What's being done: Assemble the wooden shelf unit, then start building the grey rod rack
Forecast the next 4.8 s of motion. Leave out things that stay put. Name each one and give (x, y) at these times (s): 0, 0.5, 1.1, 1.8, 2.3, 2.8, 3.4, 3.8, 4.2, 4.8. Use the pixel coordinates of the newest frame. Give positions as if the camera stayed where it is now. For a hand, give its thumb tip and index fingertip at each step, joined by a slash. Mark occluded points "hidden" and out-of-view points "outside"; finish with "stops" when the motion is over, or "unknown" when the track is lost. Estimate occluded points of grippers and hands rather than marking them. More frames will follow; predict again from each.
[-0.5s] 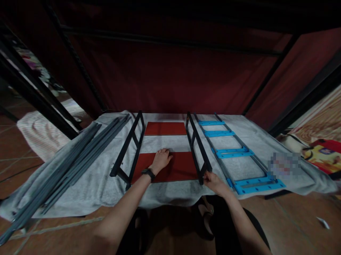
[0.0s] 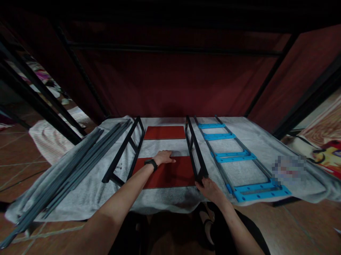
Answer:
black metal side frame: (195, 150) (195, 148) (195, 146) stops
large red-brown wooden board: (164, 172) (162, 171) (155, 181) (153, 177) (152, 177) (152, 177) (154, 177) stops
left hand: (175, 162)/(171, 156) (174, 160)/(170, 158) (184, 178)/(190, 166) (191, 173)/(204, 161) (190, 172)/(205, 162) (192, 173)/(206, 165) (192, 173)/(206, 165) (191, 173)/(207, 165) (191, 173)/(206, 165) (190, 172)/(205, 163)

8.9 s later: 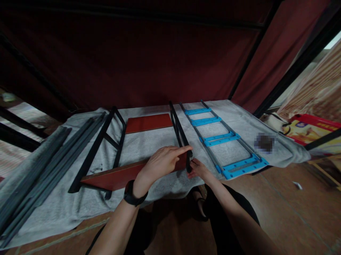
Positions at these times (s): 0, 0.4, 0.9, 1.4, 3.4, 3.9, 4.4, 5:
black metal side frame: (180, 133) (180, 133) (180, 133) (180, 134) hidden hidden (170, 143) (179, 135)
large red-brown wooden board: (135, 174) (136, 173) (136, 173) (136, 173) hidden hidden (151, 172) (136, 175)
right hand: (187, 163)/(189, 164) (187, 162)/(189, 164) (188, 163)/(188, 165) (187, 162)/(189, 165) (76, 188)/(68, 190) (78, 192)/(73, 190) (39, 169)/(56, 164) (201, 153)/(201, 154)

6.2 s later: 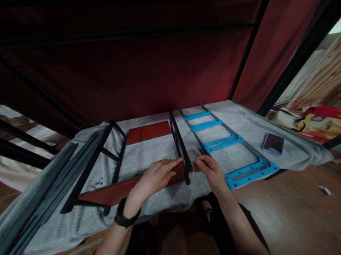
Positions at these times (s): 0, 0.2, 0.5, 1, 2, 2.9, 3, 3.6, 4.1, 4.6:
right hand: (197, 161)/(196, 163) (195, 160)/(195, 163) (192, 160)/(192, 163) (189, 161)/(188, 163) (190, 157)/(191, 169) (190, 161)/(189, 166) stops

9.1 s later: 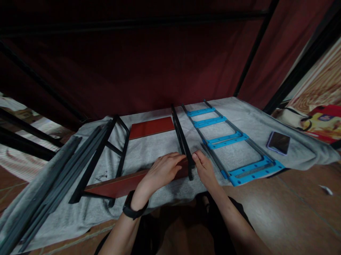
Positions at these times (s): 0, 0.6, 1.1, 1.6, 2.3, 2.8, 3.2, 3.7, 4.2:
left hand: (179, 167)/(187, 159) (179, 168)/(187, 159) (179, 167)/(187, 159) (179, 167)/(188, 159) (179, 168)/(187, 159) (181, 167)/(188, 155) (181, 166)/(194, 155) (181, 164)/(191, 152) (181, 165)/(190, 152)
right hand: (194, 156)/(194, 164) (194, 157)/(194, 164) (193, 156)/(194, 164) (193, 156)/(194, 164) (193, 156)/(193, 162) (195, 155)/(194, 162) (195, 161)/(195, 165) (192, 171)/(193, 174) (193, 171)/(189, 173)

